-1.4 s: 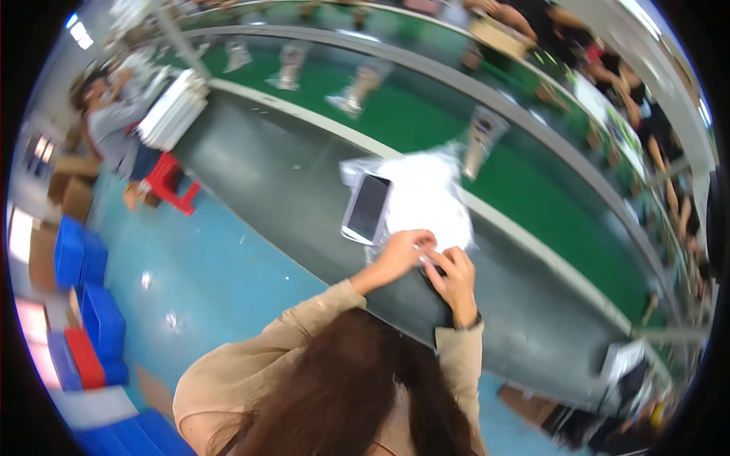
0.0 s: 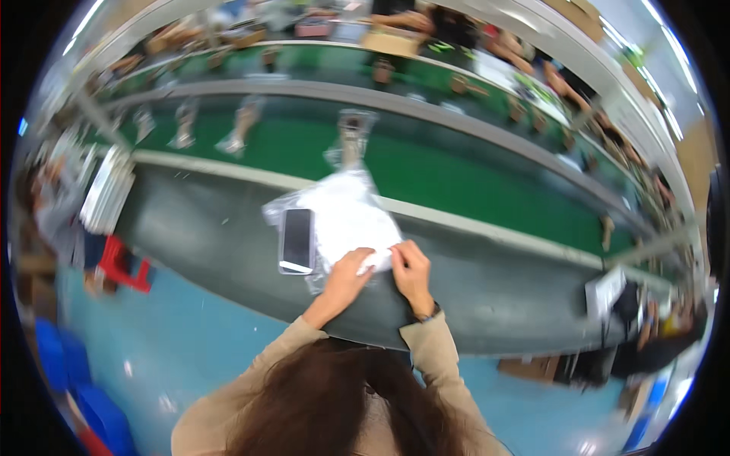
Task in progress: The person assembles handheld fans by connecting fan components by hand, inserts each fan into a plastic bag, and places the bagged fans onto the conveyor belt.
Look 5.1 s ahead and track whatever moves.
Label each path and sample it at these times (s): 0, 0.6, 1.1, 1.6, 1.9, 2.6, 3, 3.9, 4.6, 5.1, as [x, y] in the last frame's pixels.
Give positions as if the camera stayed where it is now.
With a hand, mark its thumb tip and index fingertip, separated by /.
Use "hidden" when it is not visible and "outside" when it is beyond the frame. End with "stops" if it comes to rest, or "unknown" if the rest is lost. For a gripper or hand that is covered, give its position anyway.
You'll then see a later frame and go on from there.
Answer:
beige handheld fan: [607, 231] [607, 231] [607, 231] [607, 231] [607, 231] hidden hidden [422, 277] [366, 238] [373, 219]
clear plastic bag: hidden hidden hidden hidden hidden hidden hidden hidden [353, 247] [376, 230]
left hand: [373, 267]/[373, 252] [362, 260]/[364, 251] [370, 260]/[372, 242] [367, 255]/[371, 240] [361, 257]/[365, 242] [362, 265]/[366, 254] [364, 270]/[369, 257] [371, 249]/[382, 239] [357, 221]/[379, 207] [351, 211]/[371, 196]
right hand: [395, 250]/[395, 248] [390, 246]/[391, 246] [409, 234]/[408, 235] [459, 244]/[461, 247] [544, 240]/[548, 241] [590, 214]/[595, 203] [596, 199]/[602, 191] [431, 288]/[464, 276] [365, 251]/[380, 213] [394, 230]/[396, 204]

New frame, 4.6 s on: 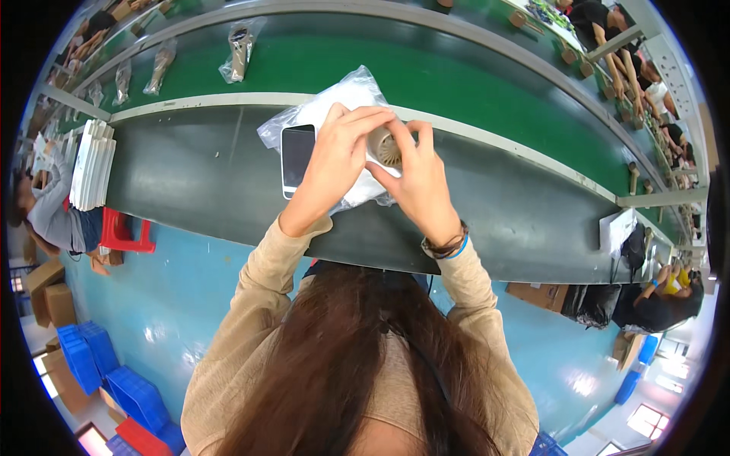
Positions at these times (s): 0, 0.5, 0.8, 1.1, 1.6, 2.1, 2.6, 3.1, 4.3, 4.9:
beige handheld fan: [386, 148] [390, 127] [399, 141] [439, 104] [466, 75] [406, 40] stops
clear plastic bag: [371, 160] [396, 141] [404, 150] [437, 108] [463, 77] [407, 43] stops
left hand: [364, 132]/[390, 115] [356, 123]/[378, 104] [375, 128]/[394, 115] [365, 103]/[359, 82] [385, 191]/[383, 183] [385, 177]/[381, 176] [383, 176]/[378, 162] [370, 174]/[373, 163] [378, 176]/[371, 159] [362, 171]/[361, 162]
right hand: [375, 166]/[391, 122] [405, 142]/[406, 114] [406, 134]/[404, 128] [470, 62]/[471, 63] [473, 39]/[477, 40] [475, 136]/[473, 131] [473, 138]/[464, 138] [470, 139]/[462, 141] [462, 142]/[456, 143] [453, 140]/[450, 141]

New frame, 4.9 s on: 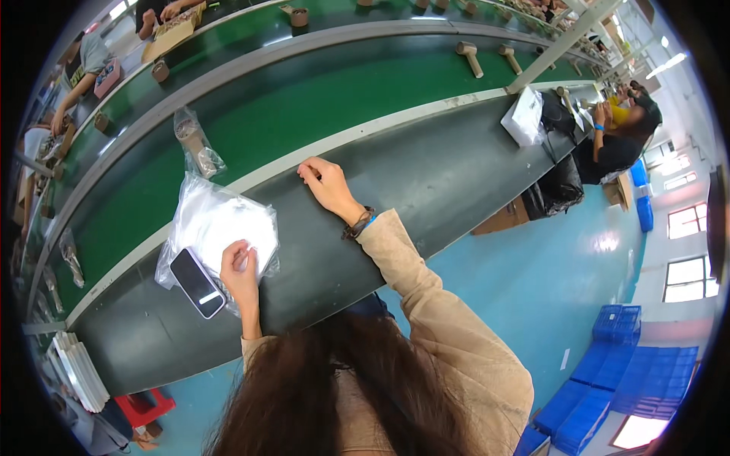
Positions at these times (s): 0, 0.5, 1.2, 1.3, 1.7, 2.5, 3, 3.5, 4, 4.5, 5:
beige handheld fan: [470, 57] [470, 57] [437, 42] [433, 41] [419, 36] [174, 307] [174, 271] [168, 226] [253, 116] [214, 133] [214, 133]
clear plastic bag: hidden hidden hidden hidden hidden [214, 276] [208, 254] [192, 208] [255, 119] [214, 136] [214, 136]
left hand: [251, 251]/[245, 244] [250, 249]/[244, 240] [236, 271]/[231, 261] [240, 271]/[233, 264] [244, 255]/[239, 253] [218, 233]/[221, 226] [187, 217]/[185, 215] [199, 223]/[188, 214] [276, 252]/[270, 247] [259, 242]/[245, 225] [263, 248]/[251, 232]
right hand: [302, 168]/[302, 170] [311, 160]/[310, 161] [449, 52]/[449, 38] [449, 55]/[450, 44] [435, 39]/[447, 23] [261, 255]/[242, 231] [247, 220]/[229, 200] [236, 116]/[239, 115] [259, 69]/[264, 64] [322, 138]/[316, 135] [327, 149]/[322, 154]

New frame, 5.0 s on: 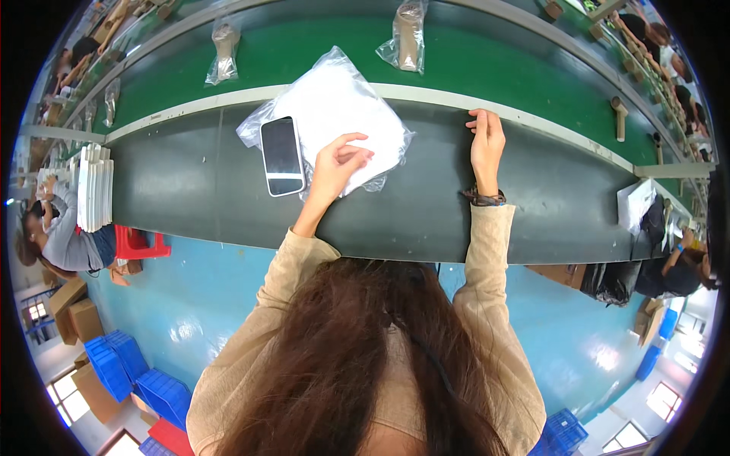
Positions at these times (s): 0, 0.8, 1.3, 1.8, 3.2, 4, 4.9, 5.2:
beige handheld fan: [619, 116] [619, 116] [614, 104] hidden [375, 206] [311, 202] [341, 190] [276, 210]
left hand: [370, 160]/[367, 139] [360, 164]/[363, 161] [359, 170]/[358, 160] [370, 172]/[368, 160] [365, 164]/[377, 130] [356, 154]/[365, 114] [358, 165]/[329, 97] [348, 149]/[307, 79]
right hand: [482, 112]/[472, 113] [476, 116]/[467, 117] [598, 107]/[605, 109] [598, 98]/[613, 94] [435, 200]/[477, 143] [389, 192]/[431, 131] [413, 204]/[453, 142] [379, 201]/[392, 141]

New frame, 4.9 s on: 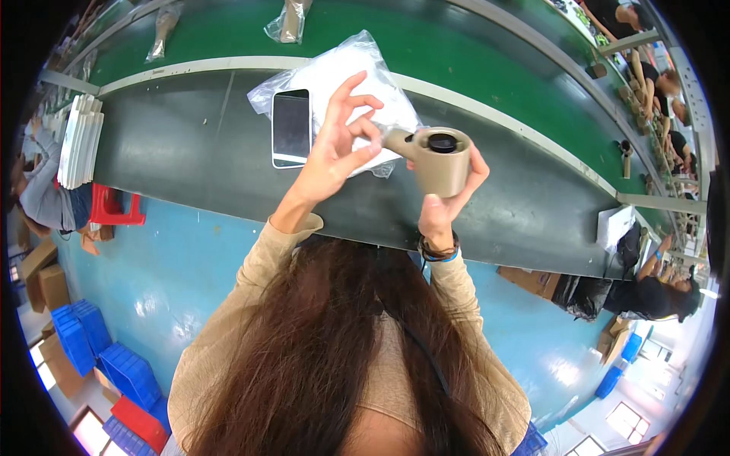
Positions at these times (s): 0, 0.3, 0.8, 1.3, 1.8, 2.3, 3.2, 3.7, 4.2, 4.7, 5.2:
beige handheld fan: [431, 157] [395, 158] [371, 132] [338, 112] [328, 118] [332, 109] [347, 114] [348, 91] [346, 95] [354, 86] [397, 73]
clear plastic bag: hidden hidden [359, 149] [347, 129] [343, 130] [344, 131] [358, 131] [354, 117] [352, 112] [363, 97] [395, 66]
left hand: [379, 147]/[361, 76] [376, 130]/[349, 53] [360, 111]/[390, 79] [333, 85]/[338, 56] [337, 87]/[338, 77] [335, 88]/[340, 91] [337, 82]/[337, 78] [340, 80]/[338, 78] [345, 80]/[344, 79] [348, 63]/[355, 67] [389, 75]/[385, 50]
right hand: [429, 193]/[469, 141] [390, 186]/[416, 129] [372, 160]/[379, 95] [372, 96]/[368, 80] [360, 140]/[371, 116] [377, 134]/[377, 113] [375, 105]/[370, 107] [380, 82]/[385, 85] [397, 99]/[389, 82] [402, 80]/[402, 63] [396, 110]/[399, 96]

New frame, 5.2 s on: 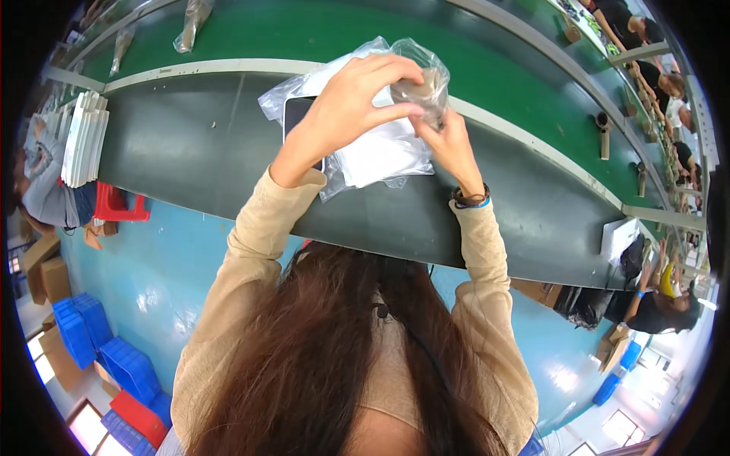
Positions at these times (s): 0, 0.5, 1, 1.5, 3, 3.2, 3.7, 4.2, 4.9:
beige handheld fan: [423, 93] [496, 49] [411, 34] stops
beige handheld fan: [603, 133] [603, 133] [603, 133] hidden [430, 189] [411, 171] [397, 119] [385, 93] [404, 151]
clear plastic bag: [422, 85] [471, 50] [467, 32] stops
clear plastic bag: hidden hidden hidden hidden hidden hidden [381, 140] [387, 121] [406, 146]
left hand: [408, 86]/[405, 60] [403, 169]/[401, 151] [376, 159]/[375, 157] [371, 163]/[369, 163] [391, 149]/[386, 144] [392, 139]/[394, 137] [379, 104]/[382, 96] [372, 58]/[370, 52] [439, 104]/[436, 98]
right hand: [411, 119]/[415, 104] [460, 57]/[481, 50] [508, 48]/[522, 47] [576, 93]/[593, 99] [424, 204]/[449, 162] [402, 184]/[430, 141] [373, 134]/[404, 87] [400, 110]/[412, 83] [464, 109]/[460, 96]

